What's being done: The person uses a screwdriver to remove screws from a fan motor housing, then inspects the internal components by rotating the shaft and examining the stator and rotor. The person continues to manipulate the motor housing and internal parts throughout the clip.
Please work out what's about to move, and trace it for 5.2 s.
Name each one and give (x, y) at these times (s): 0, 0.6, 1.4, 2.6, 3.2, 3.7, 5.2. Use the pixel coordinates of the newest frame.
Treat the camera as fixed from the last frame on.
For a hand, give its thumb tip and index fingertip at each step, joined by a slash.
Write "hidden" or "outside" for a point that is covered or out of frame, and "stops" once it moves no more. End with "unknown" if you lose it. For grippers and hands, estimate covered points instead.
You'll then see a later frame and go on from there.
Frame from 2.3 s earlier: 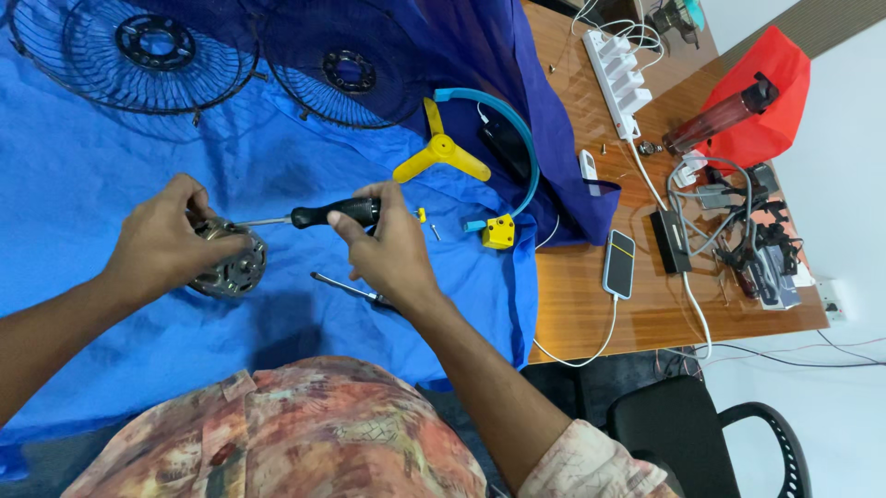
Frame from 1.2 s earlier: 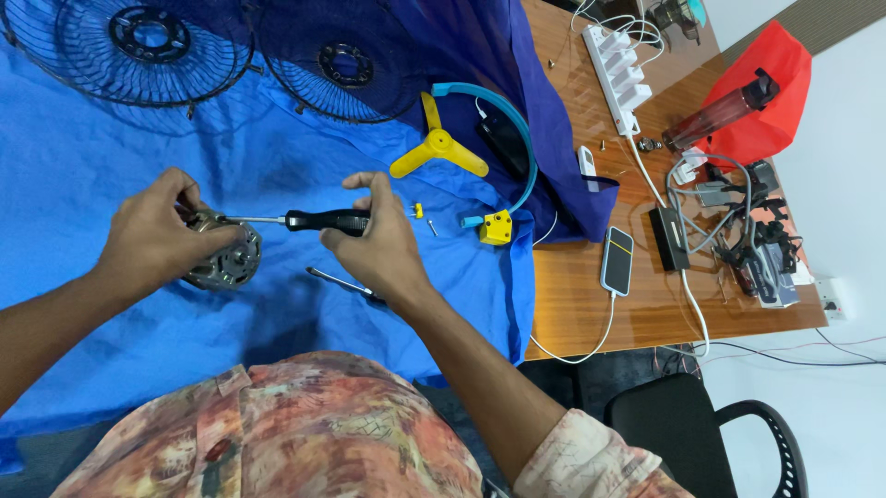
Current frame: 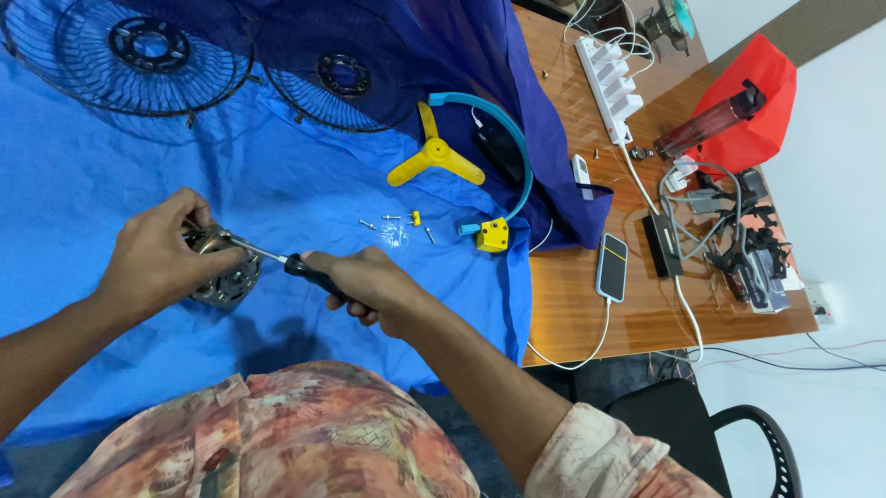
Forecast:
metal fan motor: (224, 270) (206, 272) (208, 245) (200, 250) (180, 270) (203, 266) (198, 226)
black-handled screwdriver: (293, 264) (271, 257) (282, 272) (349, 252) (328, 254) (342, 233) (342, 233)
small silver bolt: (367, 224) (367, 224) (367, 224) (367, 224) (367, 224) (344, 230) (329, 188)
left hand: (241, 256)/(206, 231) (222, 258)/(186, 231) (226, 260)/(198, 221) (231, 281)/(174, 220) (213, 294)/(117, 236) (239, 307)/(156, 209) (54, 152)/(191, 161)
right hand: (306, 256)/(325, 295) (280, 245)/(285, 259) (283, 266)/(293, 279) (349, 264)/(357, 244) (349, 273)/(349, 250) (357, 236)/(359, 230) (324, 177)/(319, 161)

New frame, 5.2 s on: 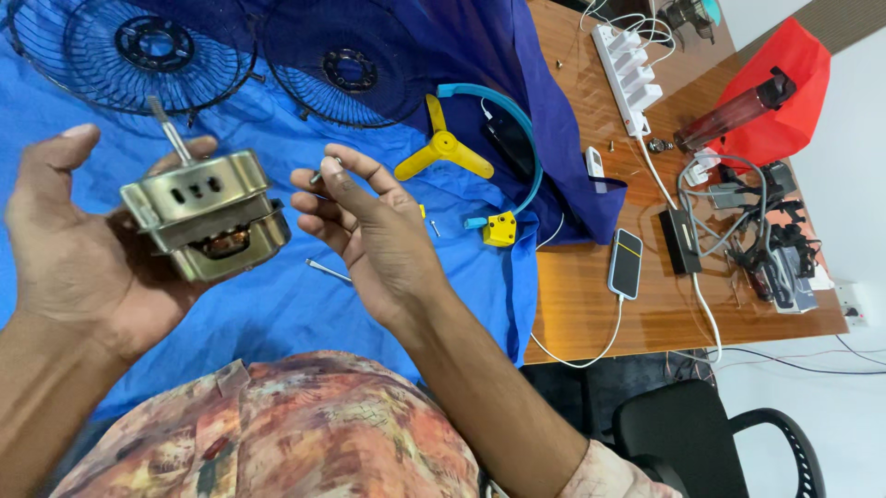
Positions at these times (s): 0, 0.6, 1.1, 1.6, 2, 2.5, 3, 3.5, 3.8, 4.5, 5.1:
metal fan motor: (208, 214) (233, 245) (235, 235) (255, 232) (288, 216) stops
small silver bolt: (323, 172) (355, 240) (341, 238) (344, 240) (310, 239) (308, 258) (306, 248) (298, 239) (298, 232) (305, 207) (308, 211)
left hand: (75, 142)/(204, 153) (248, 244)/(193, 211) (256, 233)/(189, 215) (253, 216)/(182, 207) (310, 253)/(305, 232) (294, 265)/(291, 250) (290, 260)/(286, 240) (287, 253)/(285, 233) (281, 248)/(282, 223) (283, 216)/(285, 199) (276, 222)/(284, 199)
right hand: (331, 169)/(328, 154) (362, 237)/(357, 234) (347, 234)/(344, 241) (347, 230)/(338, 241) (319, 233)/(312, 236) (310, 251)/(309, 284) (316, 233)/(309, 273) (311, 236)/(312, 231) (302, 222)/(304, 258) (316, 193)/(304, 221) (311, 183)/(294, 226)

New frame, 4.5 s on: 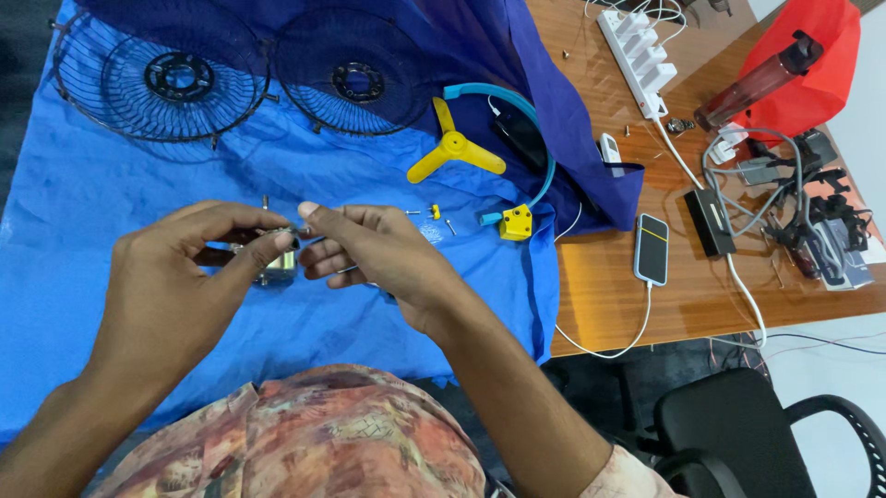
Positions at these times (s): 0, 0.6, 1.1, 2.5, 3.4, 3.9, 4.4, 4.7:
small silver bolt: (296, 231) (299, 236) (291, 230) (305, 242) stops
left hand: (279, 241)/(282, 223) (274, 247)/(280, 223) (273, 241)/(278, 221) (289, 255)/(287, 233) (289, 260)/(290, 237) (286, 262)/(285, 236) (293, 266)/(290, 241) (285, 264)/(291, 234)
right hand: (313, 214)/(305, 243) (308, 204)/(296, 249) (310, 208)/(301, 227) (315, 220)/(312, 254) (313, 237)/(309, 242) (305, 249)/(303, 254) (318, 244)/(316, 266) (305, 229)/(313, 282)

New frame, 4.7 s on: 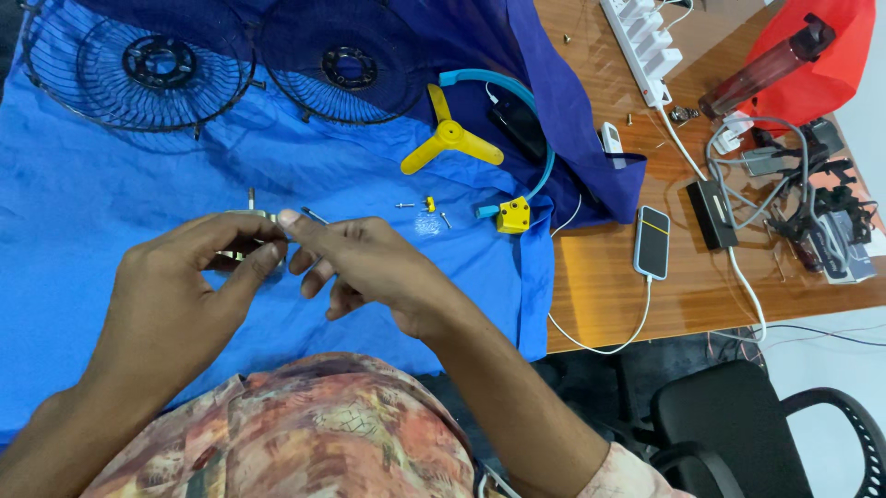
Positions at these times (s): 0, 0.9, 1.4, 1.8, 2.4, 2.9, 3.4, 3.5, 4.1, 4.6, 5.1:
small silver bolt: (287, 238) (280, 251) (292, 256) (288, 255) (284, 254) (290, 259) (293, 263) (293, 264) (291, 267) (295, 269) (290, 263)
left hand: (270, 258)/(276, 226) (273, 266)/(271, 242) (272, 273)/(276, 243) (268, 271)/(269, 241) (267, 271)/(269, 235) (274, 274)/(268, 248) (273, 277)/(269, 248) (281, 278)/(271, 256) (280, 278)/(269, 256) (285, 284)/(274, 260) (268, 278)/(267, 251)
right hand: (291, 221)/(300, 276) (286, 244)/(298, 276) (295, 224)/(301, 284) (289, 271)/(297, 264) (299, 232)/(296, 268) (304, 236)/(310, 268) (305, 233)/(312, 268) (301, 235)/(303, 290) (296, 251)/(302, 287) (304, 254)/(308, 301) (305, 243)/(298, 287)

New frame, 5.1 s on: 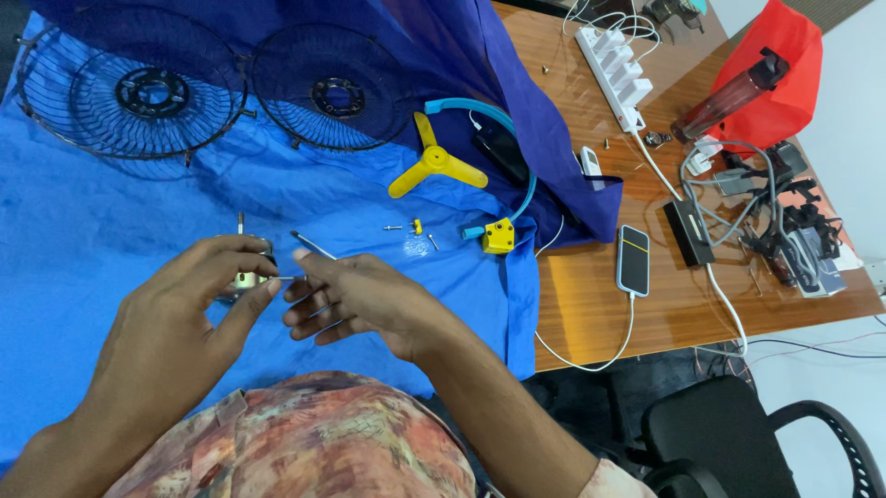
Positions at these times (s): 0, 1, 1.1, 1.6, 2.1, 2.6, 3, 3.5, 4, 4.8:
metal fan motor: (241, 267) (241, 267) (241, 267) (241, 267) (241, 267) (241, 267) (241, 267) (239, 261) (240, 260) (207, 242)
small silver bolt: (288, 278) (278, 275) (275, 275) (284, 277) (317, 285) (286, 275) (288, 279) hidden hidden (273, 232)
left hand: (267, 293)/(266, 267) (260, 289)/(263, 269) (261, 286)/(261, 269) (269, 282)/(265, 263) (237, 263)/(252, 266) (268, 276)/(285, 275) (280, 285)/(289, 279) (254, 257)/(181, 230) (267, 292)/(208, 239) (130, 192)/(200, 190)
right hand: (303, 259)/(295, 302) (295, 263)/(285, 282) (292, 264)/(287, 282) (298, 279)/(295, 287) (333, 277)/(326, 279) (286, 276)/(295, 290) (291, 277)/(293, 291) (320, 284)/(323, 286) (321, 282)/(320, 278) (282, 218)/(290, 213)

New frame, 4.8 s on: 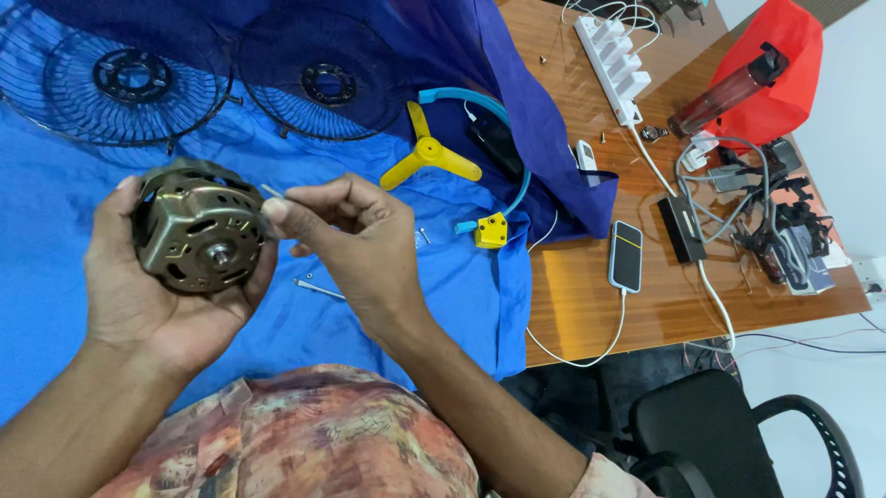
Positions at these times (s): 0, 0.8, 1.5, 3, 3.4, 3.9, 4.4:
metal fan motor: (201, 228) (229, 236) (228, 237) (285, 235) (287, 232) (286, 224) (252, 230)
small silver bolt: (269, 221) (238, 212) (239, 220) hidden hidden hidden hidden
left hand: (121, 178)/(193, 177) (177, 182)/(240, 190) (187, 183)/(243, 189) (244, 237)/(203, 163) (238, 250)/(214, 224) (228, 232)/(238, 238) (162, 192)/(245, 270)
right hand: (278, 207)/(286, 202) (229, 246)/(252, 229) (246, 248)/(257, 237) (265, 285)/(305, 185) (265, 285)/(295, 191) (260, 271)/(294, 176) (269, 288)/(243, 194)

